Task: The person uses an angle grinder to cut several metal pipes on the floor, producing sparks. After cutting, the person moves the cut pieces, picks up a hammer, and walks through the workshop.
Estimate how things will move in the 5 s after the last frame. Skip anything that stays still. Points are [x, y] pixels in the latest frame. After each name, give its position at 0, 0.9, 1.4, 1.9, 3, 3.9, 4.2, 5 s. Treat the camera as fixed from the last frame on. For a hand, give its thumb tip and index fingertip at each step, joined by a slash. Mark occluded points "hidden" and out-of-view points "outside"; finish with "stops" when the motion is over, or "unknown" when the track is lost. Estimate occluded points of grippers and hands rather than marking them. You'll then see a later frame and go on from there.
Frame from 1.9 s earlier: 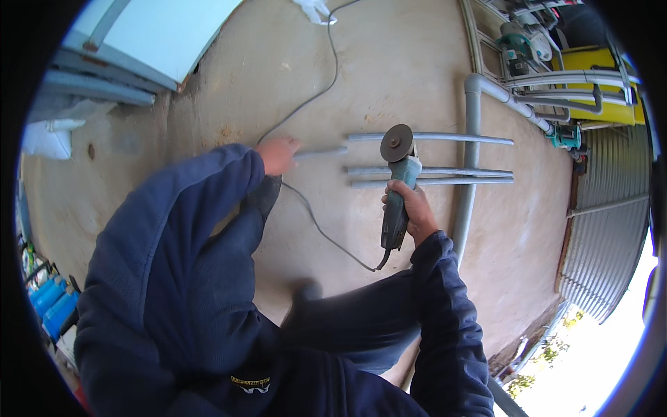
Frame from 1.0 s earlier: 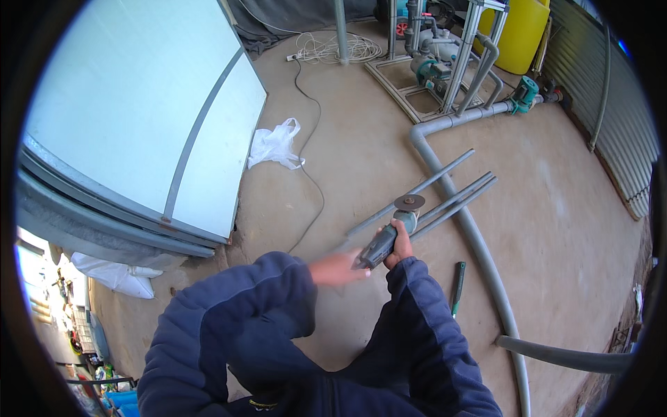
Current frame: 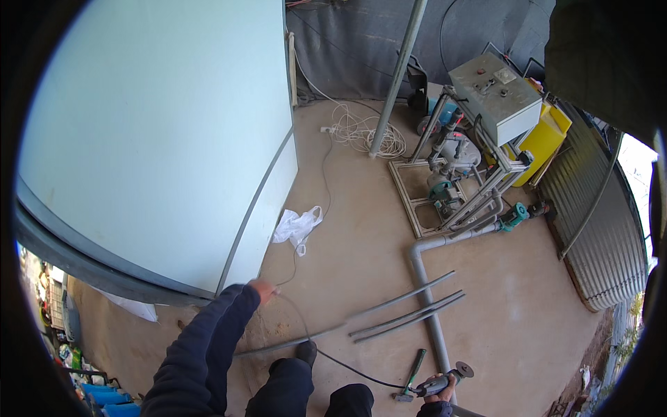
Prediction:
angle grinder with black cord: [440, 383] [445, 398] [427, 367] [254, 404] hidden hidden hidden hidden
left hand: [278, 293]/[275, 293] [286, 296]/[279, 295] [247, 380]/[248, 372] outside unknown
right hand: [454, 372]/[444, 374] [458, 383]/[442, 385] [432, 362]/[416, 352] outside/[240, 401] unknown

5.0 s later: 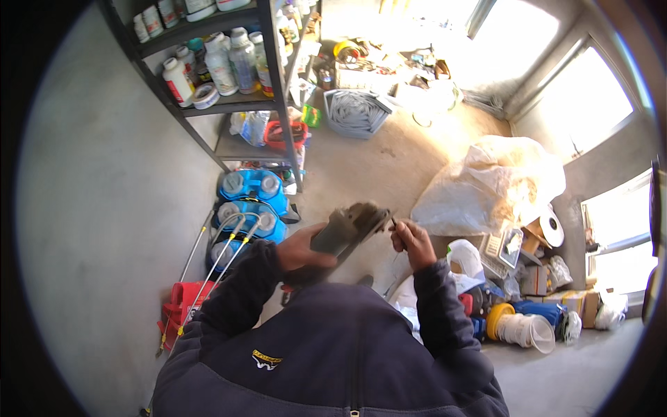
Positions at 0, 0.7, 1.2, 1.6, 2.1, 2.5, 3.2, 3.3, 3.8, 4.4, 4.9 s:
angle grinder with black cord: [336, 238] [339, 164] [308, 210] [316, 210] [380, 67] [384, 48] [391, 55] [388, 49] [371, 54] [391, 44] [373, 40]
left hand: [335, 263]/[344, 234] [332, 157]/[354, 177] [312, 240]/[300, 202] [310, 245]/[318, 208] [390, 84]/[376, 70] [380, 48]/[391, 57] [395, 73]/[389, 81] [392, 64]/[390, 74] [372, 63]/[370, 69] [395, 85]/[386, 95] [419, 126]/[414, 137]
right hand: [398, 223]/[389, 231] [363, 244]/[365, 242] [365, 227]/[367, 212] [387, 181]/[385, 180] [423, 124]/[411, 133] [404, 116]/[403, 116] [405, 60]/[401, 59] [401, 57]/[396, 53] [377, 58]/[374, 72] [390, 52]/[393, 54] [376, 46]/[378, 43]

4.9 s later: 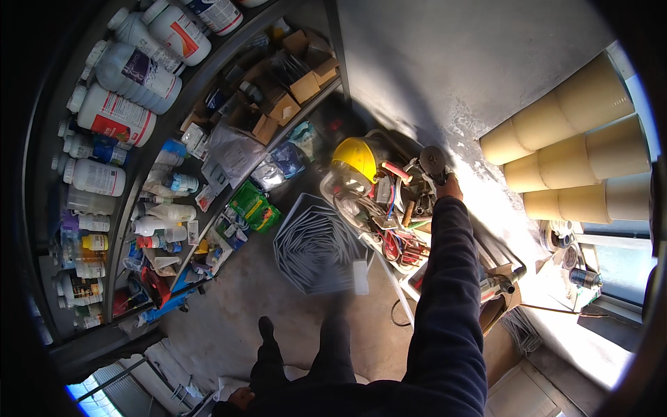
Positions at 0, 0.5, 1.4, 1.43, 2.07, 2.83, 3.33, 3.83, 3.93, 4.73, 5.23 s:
angle grinder with black cord: [437, 170] [426, 181] hidden hidden hidden hidden hidden hidden hidden hidden hidden
left hand: [256, 394]/[254, 386] [244, 357]/[243, 350] [144, 348]/[150, 335] [142, 347]/[150, 335] outside [159, 399]/[162, 398] [175, 406]/[180, 406] [173, 407]/[178, 406] [174, 409]/[178, 409] outside outside
right hand: [435, 184]/[446, 178] [378, 226]/[401, 210] [131, 375]/[126, 354] [132, 377]/[124, 357] [140, 347]/[142, 344] [148, 349]/[148, 348] [149, 386]/[150, 383] [158, 382]/[158, 379] [158, 384]/[159, 381] [167, 403]/[168, 400] outside

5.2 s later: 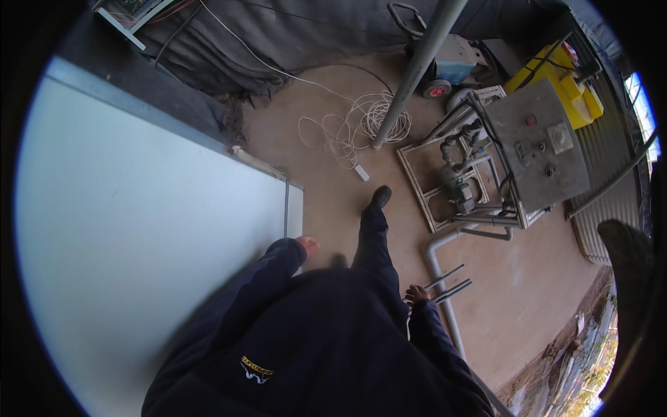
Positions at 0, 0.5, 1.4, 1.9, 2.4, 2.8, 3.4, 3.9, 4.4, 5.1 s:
coiled white extension cord: [370, 122] [370, 122] [358, 132] [361, 134] [365, 72] outside [464, 19] [455, 43] stops
left hand: [319, 246]/[314, 242] [329, 194]/[319, 185] [328, 167]/[323, 168] [325, 173]/[322, 175] [326, 164]/[323, 167] [280, 152]/[276, 157] [283, 70]/[282, 77] [278, 46]/[273, 51] [352, 47]/[345, 46] [391, 185]/[390, 184]
right hand: [411, 284]/[408, 286] [371, 168]/[376, 165] [343, 155]/[353, 141] [350, 151]/[354, 147] [371, 57]/[381, 58] outside outside [335, 127]/[338, 139] [345, 137]/[344, 153] [375, 189]/[374, 193]

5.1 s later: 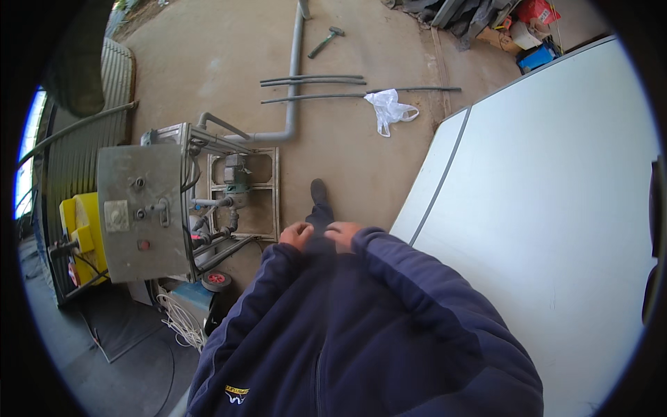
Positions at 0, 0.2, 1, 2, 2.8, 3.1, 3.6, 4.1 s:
white plastic bag: [389, 108] [389, 108] [389, 108] [348, 100] [366, 99] [372, 113] [389, 114] [383, 99]
grey metal pipe: [415, 90] [415, 90] [415, 90] [415, 90] [409, 97] [378, 63] [332, 66] [312, 91]
left hand: [309, 229]/[309, 228] [309, 192]/[306, 191] [378, 132]/[375, 136] [356, 105]/[357, 112] [363, 105]/[366, 108] [372, 120]/[373, 125] [388, 111]/[386, 120] [380, 107]/[380, 115]
right hand: [327, 234]/[328, 227] [406, 219]/[412, 221] [394, 121]/[397, 119] [357, 96]/[355, 100] [419, 103]/[419, 99] [396, 72]/[401, 73] [343, 64]/[341, 67] [322, 97]/[319, 102]

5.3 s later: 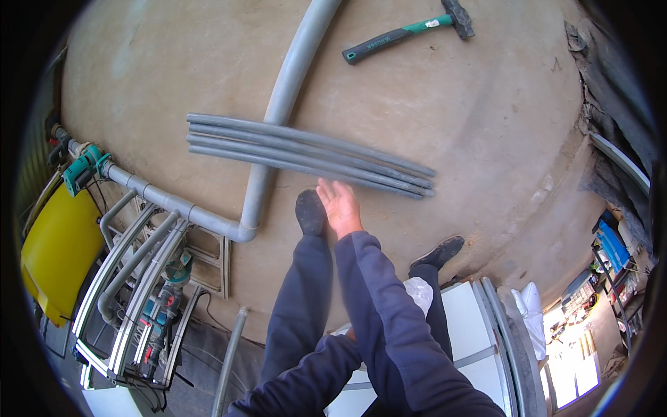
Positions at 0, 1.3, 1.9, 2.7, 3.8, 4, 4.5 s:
white plastic bag: [418, 295] [363, 232] [323, 148] [316, 143] [362, 246] [381, 234] [395, 238]
hammer with green and black handle: [412, 30] [441, 94] [459, 171] [498, 222] [503, 222] [502, 219] [505, 227]
grey metal pipe: [311, 161] [311, 161] [356, 170] [346, 164] [331, 305] [329, 317] [346, 318]
grey metal pipe: [306, 169] [306, 169] [313, 169] [310, 161] [301, 284] [295, 292] [305, 290]
grey metal pipe: [312, 151] [312, 151] [351, 159] [336, 156] [293, 276] [285, 284] [296, 280]
grey metal pipe: [313, 139] [313, 139] [351, 150] [337, 152] [291, 274] [281, 281] [292, 276]
left hand: [392, 338]/[389, 331] [358, 272]/[348, 264] [304, 187]/[312, 141] [297, 153]/[296, 149] [352, 297]/[350, 280] [385, 268]/[365, 262] [395, 273]/[378, 270]
right hand: [336, 182]/[337, 179] [430, 166]/[430, 150] [492, 235]/[488, 220] [522, 257]/[517, 249] [506, 237]/[502, 231] [508, 233]/[506, 225] [493, 239]/[495, 230]

